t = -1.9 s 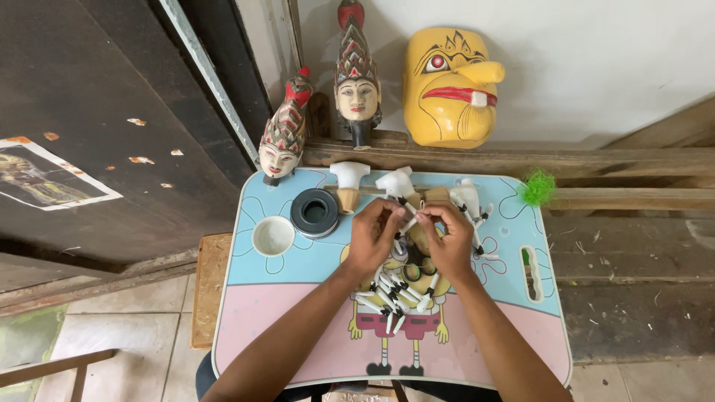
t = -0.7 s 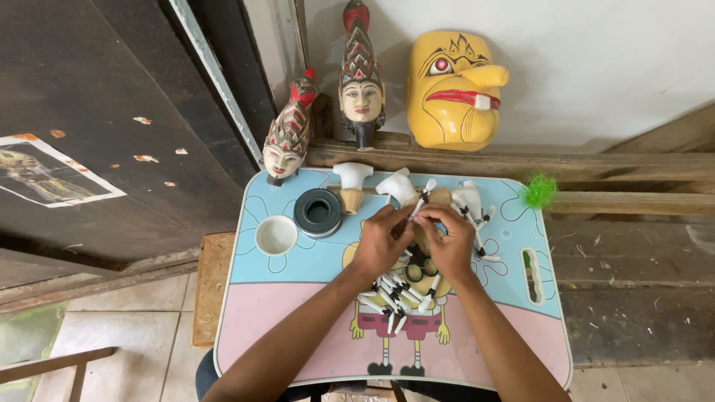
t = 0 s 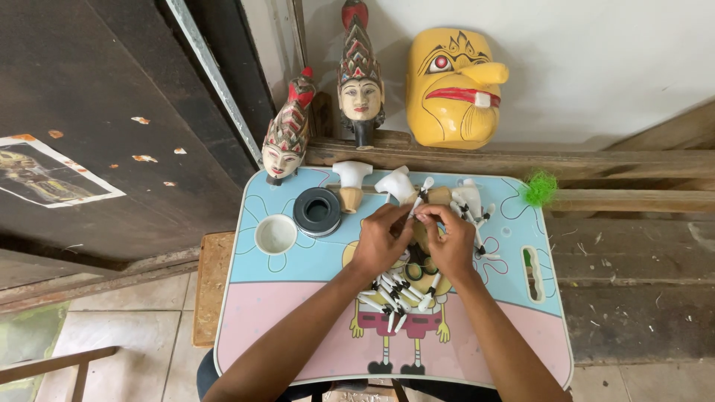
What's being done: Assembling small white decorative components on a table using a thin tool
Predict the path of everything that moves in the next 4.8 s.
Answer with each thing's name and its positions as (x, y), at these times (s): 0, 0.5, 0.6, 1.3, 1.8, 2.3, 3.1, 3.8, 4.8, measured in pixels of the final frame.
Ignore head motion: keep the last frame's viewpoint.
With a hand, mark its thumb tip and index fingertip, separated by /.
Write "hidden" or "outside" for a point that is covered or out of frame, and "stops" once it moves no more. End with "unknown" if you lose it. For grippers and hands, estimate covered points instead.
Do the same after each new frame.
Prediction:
left hand: (411, 222)/(413, 207) (411, 217)/(411, 207) (409, 218)/(410, 208) (420, 223)/(415, 222) (407, 213)/(406, 227) (404, 213)/(403, 218) (409, 220)/(407, 218) stops

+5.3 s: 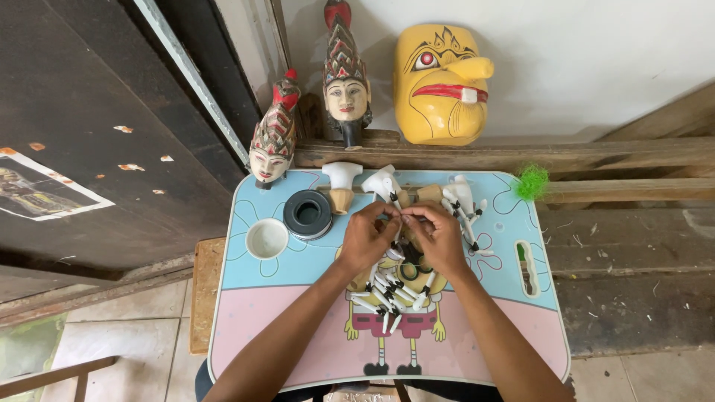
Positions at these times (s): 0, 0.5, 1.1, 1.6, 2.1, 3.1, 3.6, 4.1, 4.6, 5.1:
left hand: (396, 222)/(399, 217) (395, 221)/(398, 217) (400, 219)/(397, 218) (396, 219)/(398, 218) (396, 220)/(399, 218) (397, 223)/(396, 221) (391, 217)/(394, 216) (394, 212)/(396, 215) (388, 212)/(392, 213) (393, 210)/(395, 200)
right hand: (408, 216)/(403, 210) (406, 217)/(404, 213) (408, 218)/(404, 215) (407, 219)/(403, 214) (405, 218)/(402, 214) (406, 224)/(403, 222) (401, 224)/(399, 219) (401, 227)/(399, 225) (403, 225)/(398, 226) (408, 223)/(404, 224)

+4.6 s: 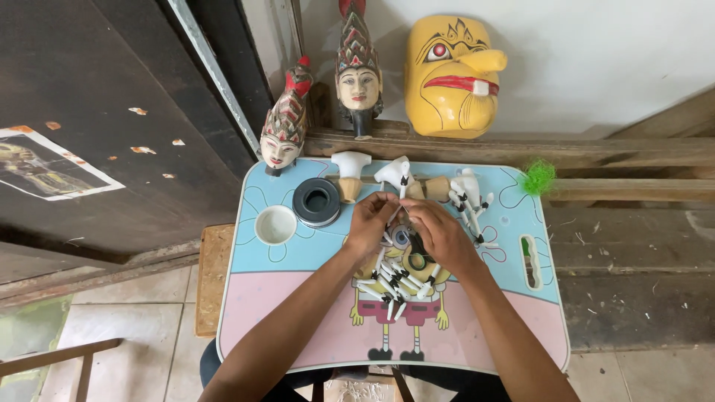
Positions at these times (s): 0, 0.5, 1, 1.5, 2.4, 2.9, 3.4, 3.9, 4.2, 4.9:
left hand: (396, 201)/(399, 203) (401, 200)/(402, 190) (402, 203)/(407, 193) (405, 201)/(410, 192) (409, 201)/(410, 197) (409, 210)/(411, 205) (406, 206)/(407, 200) (403, 205)/(414, 194) (410, 207)/(412, 193) (410, 201)/(407, 189)
right hand: (411, 214)/(406, 216) (416, 213)/(412, 214) (419, 211)/(416, 212) (426, 203)/(423, 204) (428, 202)/(424, 206) (424, 207)/(421, 209) (424, 206)/(419, 208) (432, 200)/(428, 202) (435, 200)/(430, 201) (424, 203)/(423, 203)

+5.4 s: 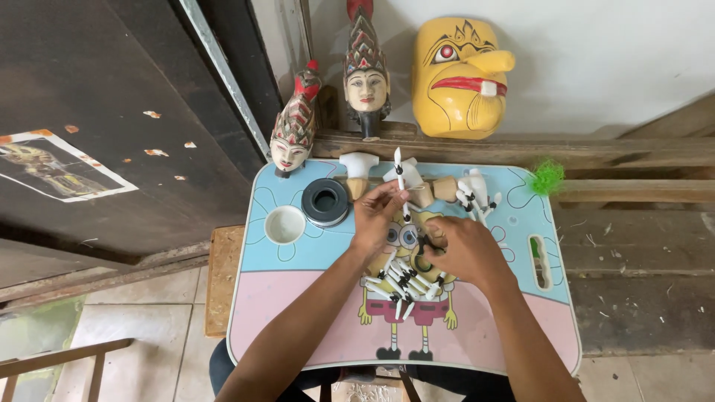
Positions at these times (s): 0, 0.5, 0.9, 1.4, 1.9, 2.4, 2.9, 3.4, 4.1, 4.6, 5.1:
black-handled scissors: (425, 247) (429, 246) (429, 245) (422, 245) (421, 248) (421, 248) (422, 246) (425, 247) (422, 243) (426, 230) (426, 228)
right hand: (426, 248)/(428, 229) (424, 259)/(426, 232) (428, 261)/(425, 229) (428, 257)/(421, 231) (447, 250)/(440, 240) (458, 226)/(456, 221) (426, 257)/(425, 240) (429, 264)/(419, 231) (418, 267)/(419, 207) (423, 247)/(432, 188) (423, 245)/(429, 183)

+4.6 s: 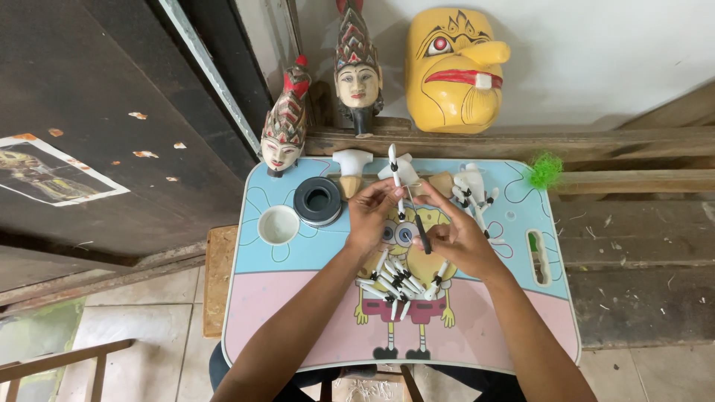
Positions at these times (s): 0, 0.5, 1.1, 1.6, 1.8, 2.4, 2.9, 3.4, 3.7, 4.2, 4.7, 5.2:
white jointed puppet arm with black bands: (397, 183) (405, 188) (410, 191) (408, 189) (408, 189) (408, 190) (407, 190) (406, 189) (406, 189) (410, 191) (410, 192) (397, 183)
left hand: (403, 189)/(398, 178) (413, 194)/(407, 183) (417, 198)/(412, 188) (414, 196)/(410, 185) (414, 196)/(410, 185) (416, 197)/(409, 186) (416, 196)/(409, 185) (412, 195)/(407, 185) (412, 196)/(408, 186) (416, 199)/(412, 188) (416, 200)/(412, 189) (402, 192)/(397, 180)
right hand: (417, 244)/(425, 184) (417, 243)/(422, 179) (418, 249)/(421, 183) (416, 248)/(422, 188) (416, 249)/(421, 188) (415, 243)/(420, 192) (419, 242)/(421, 196) (417, 240)/(417, 193) (418, 244)/(417, 198) (424, 245)/(422, 203) (423, 238)/(421, 200) (429, 251)/(429, 190)

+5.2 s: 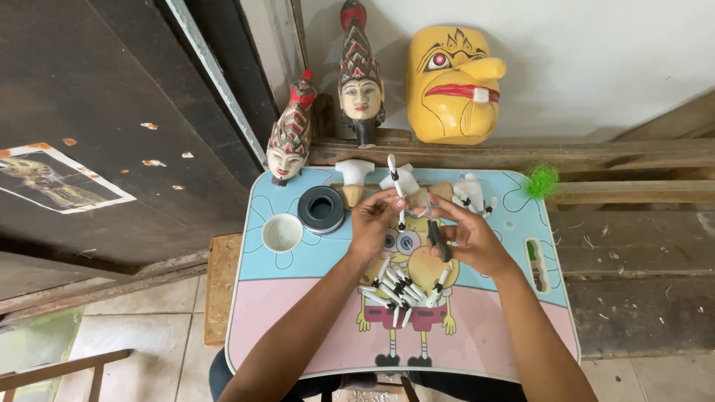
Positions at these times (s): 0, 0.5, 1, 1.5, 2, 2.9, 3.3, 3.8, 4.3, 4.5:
white jointed puppet arm with black bands: (399, 192) (398, 193) (402, 192) (405, 193) (418, 205) (421, 208) (443, 204) stops
black-handled scissors: (433, 230) (434, 267) stops
left hand: (404, 201)/(399, 189) (402, 197)/(398, 185) (405, 199)/(400, 186) (407, 199)/(406, 187) (420, 208)/(422, 199) (426, 213)/(429, 206) (410, 200)/(414, 190) (392, 198)/(401, 195) (394, 200)/(404, 196) (385, 197)/(397, 193)
right hand: (430, 258)/(431, 199) (436, 280)/(429, 260) (436, 267)/(422, 258) (421, 247)/(415, 242) (416, 228)/(419, 225) (424, 223)/(422, 219) (446, 213)/(449, 209) (443, 217)/(449, 204) (432, 223)/(431, 213) (412, 244)/(411, 237)

